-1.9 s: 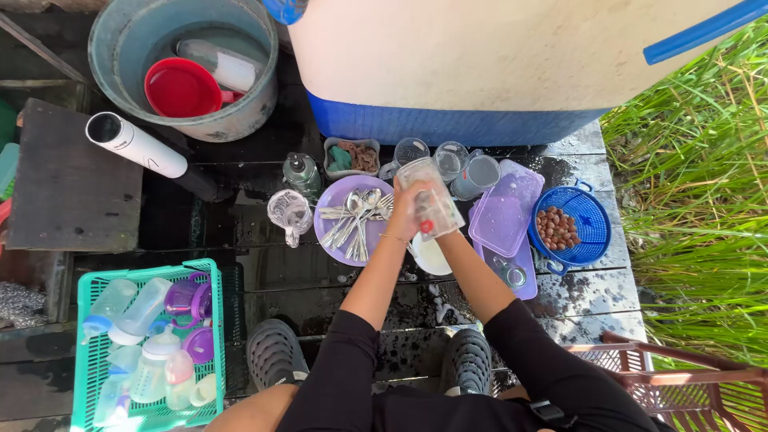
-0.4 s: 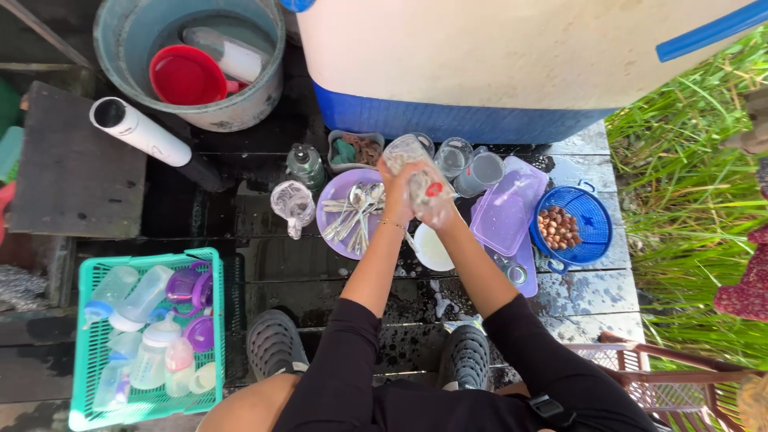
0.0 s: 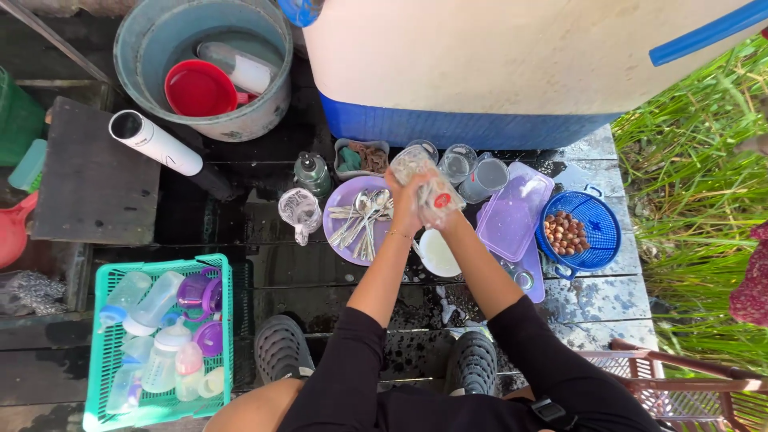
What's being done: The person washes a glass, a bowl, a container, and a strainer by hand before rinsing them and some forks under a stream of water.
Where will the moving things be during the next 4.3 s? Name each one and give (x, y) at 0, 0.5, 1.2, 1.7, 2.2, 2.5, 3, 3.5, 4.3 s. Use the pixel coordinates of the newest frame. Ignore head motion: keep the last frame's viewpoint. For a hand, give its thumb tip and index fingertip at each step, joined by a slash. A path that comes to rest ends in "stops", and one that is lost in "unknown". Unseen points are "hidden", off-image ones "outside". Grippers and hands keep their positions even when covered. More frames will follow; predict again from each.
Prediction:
clear glass mug: (426, 184) (423, 184) (403, 170) (427, 196) (326, 222) (308, 223) (308, 229) (302, 210) (301, 214)
clear glass mug: (422, 148) (422, 148) (422, 148) (422, 148) (422, 148) (422, 148) (422, 148) (410, 146) (368, 166)
worn beige sponge: (426, 190) (417, 178) (413, 189) (436, 208) (337, 234) (310, 241) (373, 155) (406, 148) (402, 166)
left hand: (423, 175)/(394, 160) (419, 177)/(393, 163) (398, 160)/(368, 157) (417, 182)/(395, 183) (298, 209)/(312, 204) (282, 219)/(298, 209) (282, 214)/(298, 207) (279, 214)/(297, 209) (363, 165)/(381, 158)
right hand: (421, 174)/(404, 172) (414, 188)/(405, 180) (421, 174)/(410, 172) (401, 207)/(394, 200) (341, 245)/(326, 235) (319, 242)/(305, 242) (369, 168)/(366, 160) (404, 151)/(402, 146) (403, 176)/(398, 158)

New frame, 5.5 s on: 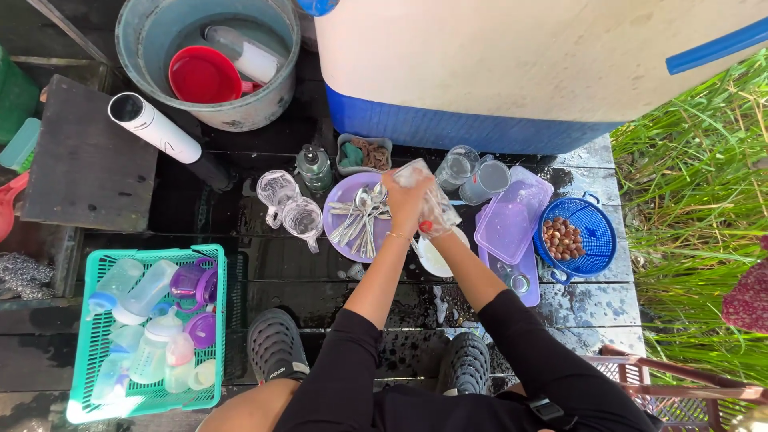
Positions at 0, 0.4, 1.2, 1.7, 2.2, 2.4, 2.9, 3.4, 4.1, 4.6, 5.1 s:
clear glass mug: (426, 197) (423, 192) (384, 171) (402, 181) (420, 161) (420, 170) (391, 181) (398, 186) (413, 193) (243, 221) (275, 253)
worn beige sponge: (427, 199) (427, 197) (394, 191) (401, 195) (418, 188) (416, 197) (396, 204) (400, 205) (416, 206) (369, 201) (373, 191)
left hand: (428, 179)/(400, 169) (428, 179)/(396, 163) (383, 161)/(361, 157) (382, 172)/(362, 167) (416, 174)/(411, 162) (405, 176)/(405, 163) (383, 175)/(396, 174) (388, 183)/(395, 177) (397, 181)/(401, 179) (215, 202)/(248, 193) (260, 242)/(277, 227)
right hand: (411, 192)/(417, 166) (427, 169)/(398, 166) (399, 186)/(386, 178) (407, 182)/(390, 178) (426, 173)/(413, 171) (402, 192)/(397, 189) (394, 203)/(382, 190) (399, 190)/(388, 184) (393, 191)/(385, 183) (363, 205)/(362, 203) (370, 176)/(369, 179)

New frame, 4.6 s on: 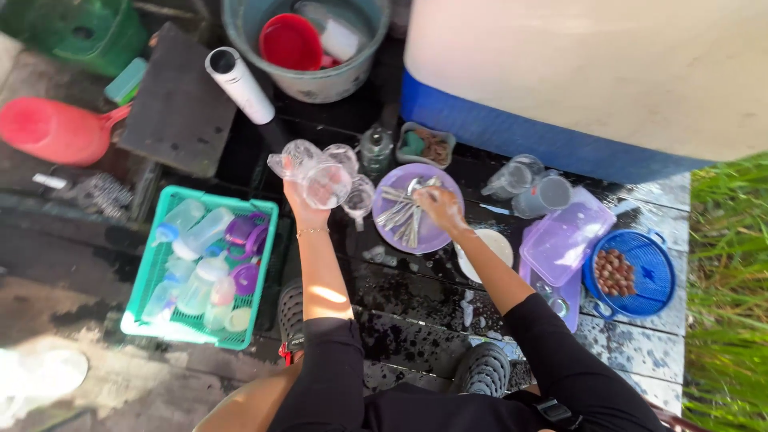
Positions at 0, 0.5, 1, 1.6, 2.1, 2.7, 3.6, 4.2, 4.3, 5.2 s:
clear glass mug: (316, 175) (333, 214) (336, 204) (336, 191) stops
clear glass mug: (512, 176) (512, 176) (518, 171) (502, 179) (485, 180) (462, 159) (485, 178) (483, 178) (483, 178) (471, 187)
worn beige sponge: (422, 192) (429, 184) (496, 180) (519, 179) (520, 197) (489, 185) (481, 194) (480, 188) (481, 188) (470, 208)
left hand: (287, 159)/(316, 157) (313, 207)/(331, 197) (321, 217)/(344, 208) (424, 190)/(415, 185) (483, 202)/(445, 175) (454, 152)/(450, 146) (500, 169)/(475, 151) (488, 172)/(470, 148) (479, 169)/(464, 148) (473, 178)/(445, 169)
right hand: (416, 194)/(414, 193) (430, 168)/(426, 172) (496, 170)/(511, 154) (512, 166)/(519, 173) (515, 185)/(513, 181) (497, 173)/(494, 172) (481, 168)/(481, 161) (471, 168)/(466, 155) (464, 172)/(460, 158) (450, 197)/(453, 181)

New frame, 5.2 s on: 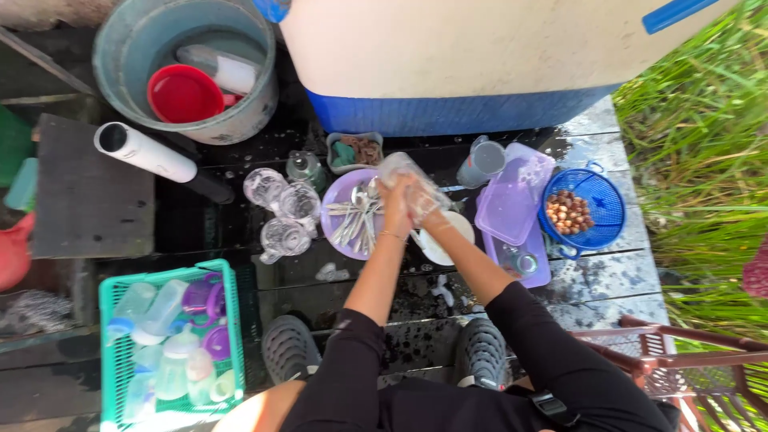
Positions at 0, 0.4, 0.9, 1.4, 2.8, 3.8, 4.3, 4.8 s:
clear glass mug: (413, 186) (403, 183) (364, 173) (215, 219) (244, 225) stops
clear glass mug: (481, 163) (481, 163) (481, 163) (481, 163) (464, 172) (446, 178) (438, 149) (365, 157)
worn beige sponge: (420, 200) (412, 202) (383, 194) (349, 194) (468, 143) (467, 165) (468, 173) (436, 171)
left hand: (411, 178)/(382, 175) (402, 175)/(367, 171) (361, 168)/(332, 164) (180, 218)/(197, 202) (239, 187)/(226, 191) (452, 196)/(438, 183) (436, 159)/(412, 130) (363, 158)/(361, 155)
right hand: (398, 197)/(395, 180) (394, 198)/(386, 179) (376, 205)/(363, 188) (345, 193)/(337, 183) (451, 145)/(467, 138) (453, 161)/(457, 160) (458, 163)/(453, 162) (443, 165)/(445, 164)

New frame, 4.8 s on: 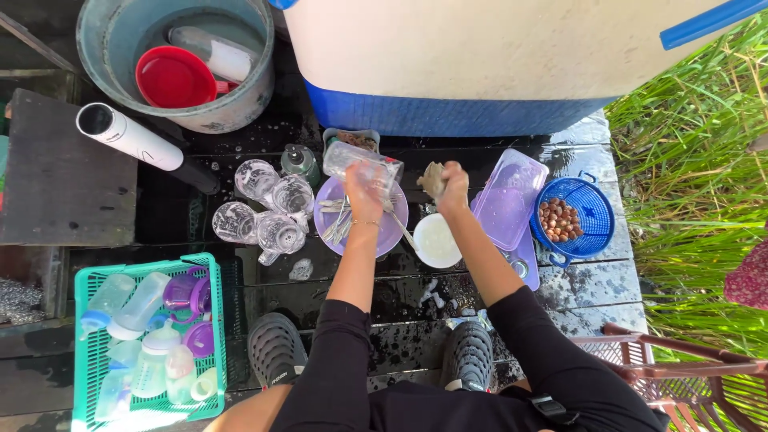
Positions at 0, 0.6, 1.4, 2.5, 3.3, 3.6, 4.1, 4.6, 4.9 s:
clear glass mug: (362, 167) (416, 186) (387, 159) (403, 186) (393, 178) (383, 174) (378, 178) (243, 124) (246, 131)
worn beige sponge: (433, 180) (408, 173) (391, 179) (391, 174) (409, 201) (398, 193) (408, 180) (365, 158) (343, 157)
left hand: (360, 163)/(358, 159) (413, 185)/(408, 172) (379, 159)/(392, 156) (402, 180)/(390, 168) (385, 172)/(393, 169) (371, 172)/(372, 172) (364, 164)/(379, 165) (203, 104)/(220, 92) (225, 101)/(247, 105)
right hand: (441, 174)/(442, 173) (417, 176)/(409, 164) (393, 190)/(389, 172) (395, 196)/(389, 176) (421, 211)/(393, 173) (387, 204)/(387, 187) (389, 194)/(399, 163) (358, 172)/(372, 142) (337, 156)/(341, 144)

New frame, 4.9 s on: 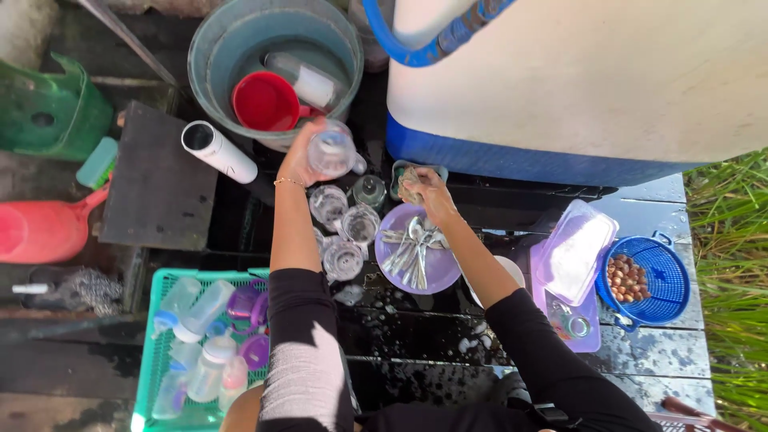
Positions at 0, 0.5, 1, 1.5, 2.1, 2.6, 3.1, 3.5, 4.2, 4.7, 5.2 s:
clear glass mug: (331, 150) (342, 152) (340, 163) stops
worn beige sponge: (412, 184) (407, 175) (398, 181) (394, 181) (545, 194) (558, 216) (513, 234) (497, 234) (514, 226) (500, 225) hidden
small white bowl: (505, 277) (505, 277) (505, 277) (505, 277) (505, 277) (516, 265) (531, 226) (530, 227) (541, 234) (522, 217) (526, 230)
left hand: (319, 122)/(334, 127) (332, 132)/(345, 141) (344, 137)/(332, 145) (384, 145)/(377, 149) (496, 230)/(496, 223) (493, 253)/(487, 235) (504, 211)/(502, 204) (493, 202)/(501, 204) (499, 208)/(506, 206) (487, 196)/(496, 193) (496, 205)/(502, 201)
right hand: (407, 181)/(411, 171) (405, 175)/(405, 162) (403, 166)/(397, 170) (412, 157)/(390, 164) (577, 176)/(545, 178) (582, 200)/(559, 201) (512, 229)/(513, 224) (504, 246)/(499, 239) (501, 235)/(501, 214) (505, 241)/(496, 224) (507, 241)/(500, 218)

